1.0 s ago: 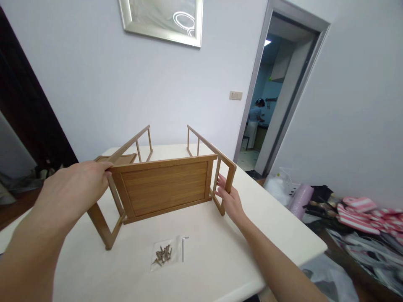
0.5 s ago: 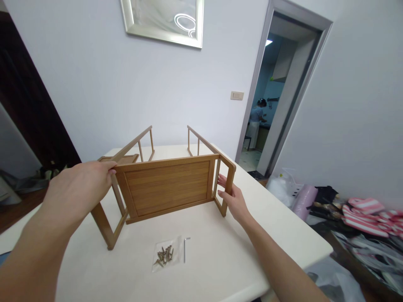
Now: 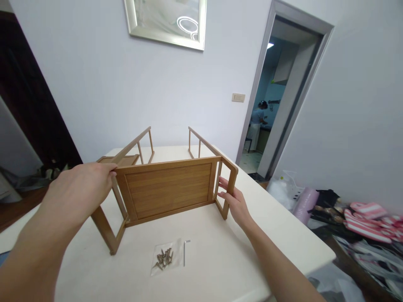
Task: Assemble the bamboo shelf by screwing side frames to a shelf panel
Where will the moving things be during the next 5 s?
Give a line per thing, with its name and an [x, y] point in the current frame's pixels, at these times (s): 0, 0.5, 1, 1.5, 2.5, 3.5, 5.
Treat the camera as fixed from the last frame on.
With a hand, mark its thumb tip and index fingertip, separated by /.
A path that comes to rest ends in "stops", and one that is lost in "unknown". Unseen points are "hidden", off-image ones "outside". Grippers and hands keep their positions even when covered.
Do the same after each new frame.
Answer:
bamboo ladder-style side frame: [125, 181] [125, 181] [124, 182] [123, 183] [119, 185] [118, 185] [116, 185]
small metal screw: hidden hidden hidden hidden hidden [163, 255] [172, 229]
right hand: [222, 192]/[218, 176] [219, 189]/[219, 175] [221, 187]/[220, 176] [219, 189]/[221, 177] [230, 184]/[224, 177] [165, 245]/[162, 248] [180, 232]/[172, 235]

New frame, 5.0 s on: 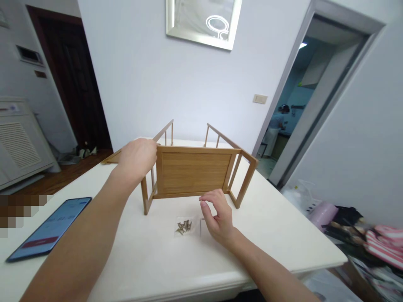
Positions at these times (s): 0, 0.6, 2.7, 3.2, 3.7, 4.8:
bamboo ladder-style side frame: [229, 159] [229, 159] [240, 172] stops
small metal screw: [201, 200] [258, 156] hidden hidden hidden [159, 139]
right hand: [207, 203]/[201, 204] [267, 149]/[265, 151] [277, 191]/[280, 192] [276, 192]/[274, 192] [281, 189]/[280, 188] [163, 139]/[159, 139]

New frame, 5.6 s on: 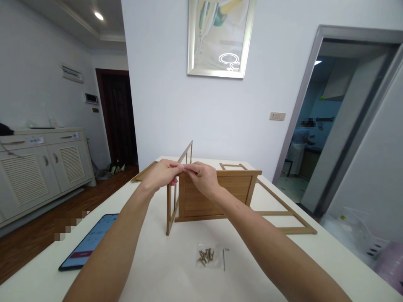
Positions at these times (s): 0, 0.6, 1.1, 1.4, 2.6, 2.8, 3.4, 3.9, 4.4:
bamboo shelf panel: [215, 196] [215, 196] [220, 189] [260, 185] [265, 213] stops
bamboo ladder-style side frame: [178, 183] [178, 183] [178, 183] [180, 181] [189, 184] [190, 184] [191, 185] stops
small metal screw: [183, 166] [181, 164] hidden hidden hidden hidden hidden [185, 178] [183, 169]
left hand: [187, 168]/[185, 173] [182, 168]/[182, 170] [176, 168]/[177, 171] [176, 170]/[176, 171] [185, 170]/[182, 171] [185, 169]/[182, 170] [189, 168]/[185, 170] [187, 178]/[187, 178] [186, 171]/[185, 168]
right hand: [185, 168]/[181, 167] [186, 176]/[185, 159] [216, 176]/[215, 173] [247, 181]/[241, 181] [251, 233]/[255, 226] [251, 231]/[255, 228] [188, 223]/[188, 215] [190, 228]/[187, 221] [191, 228]/[188, 223]

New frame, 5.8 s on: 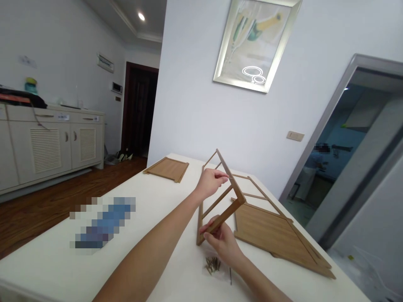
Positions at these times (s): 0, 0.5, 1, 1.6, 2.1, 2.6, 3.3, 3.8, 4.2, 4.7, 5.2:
bamboo shelf panel: [276, 235] [276, 235] [276, 235] [276, 235] [276, 235] [276, 235] [268, 233] [264, 228] [262, 216] [251, 195] [234, 200]
bamboo ladder-style side frame: [219, 195] [218, 194] [217, 196] [216, 196] [212, 190] [207, 184] [210, 186] [209, 185] [208, 186] [203, 184] [198, 183]
left hand: [227, 179]/[229, 178] [229, 180]/[233, 180] [230, 182]/[235, 183] [228, 184]/[236, 185] [229, 194]/[224, 180] [213, 184]/[207, 172] [211, 188]/[206, 175] [210, 188]/[205, 174] [209, 187]/[204, 174] [201, 181]/[197, 174] [195, 177]/[193, 170]
right hand: [205, 233]/[210, 225] [204, 232]/[210, 226] [204, 233]/[210, 226] [202, 234]/[206, 225] [197, 223]/[199, 215] [190, 224]/[192, 214] [293, 237]/[304, 244] [297, 235]/[302, 240] [298, 228]/[298, 233] [279, 215]/[272, 216] [265, 216]/[259, 219]

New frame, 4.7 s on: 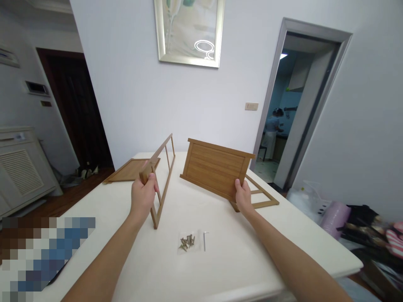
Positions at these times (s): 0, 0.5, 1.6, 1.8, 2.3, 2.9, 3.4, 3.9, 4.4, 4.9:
bamboo shelf panel: [215, 169] [201, 179] [208, 182] [209, 181] [217, 188] [216, 180] [218, 179] [216, 179] stops
bamboo ladder-style side frame: [161, 174] [156, 175] [152, 177] [152, 177] [151, 178] [149, 178] [150, 180] [140, 185] [146, 184] [147, 182]
small metal screw: hidden hidden hidden hidden [155, 162] [152, 162] [156, 167] [146, 170] hidden hidden
left hand: [155, 173]/[153, 166] [149, 171]/[148, 164] [151, 171]/[151, 163] [151, 172]/[150, 164] [155, 173]/[150, 162] [154, 173]/[148, 161] [155, 179]/[150, 165] [150, 187]/[143, 170] [156, 190]/[149, 171] [157, 189]/[150, 170]
right hand: [238, 179]/[235, 181] [227, 183]/[225, 187] [232, 187]/[232, 185] [233, 189]/[233, 186] stops

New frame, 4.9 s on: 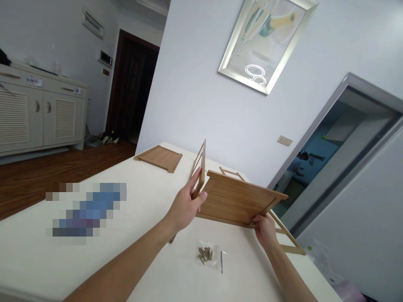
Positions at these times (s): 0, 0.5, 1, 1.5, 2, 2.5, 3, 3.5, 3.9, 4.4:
left hand: [207, 191]/[198, 169] [207, 191]/[199, 169] [206, 190]/[197, 169] [205, 190]/[197, 169] [206, 190]/[198, 169] [203, 188]/[197, 167] [204, 189]/[198, 167] [204, 188]/[198, 167] [203, 183]/[197, 163] [198, 165]/[201, 162]
right hand: [254, 217]/[259, 216] [255, 218]/[260, 216] [266, 204]/[259, 202] [267, 202]/[286, 198] [235, 185]/[239, 169] [218, 171]/[213, 173] [218, 171]/[213, 173] [217, 169]/[212, 172] [216, 167]/[211, 169] [219, 166]/[213, 168]

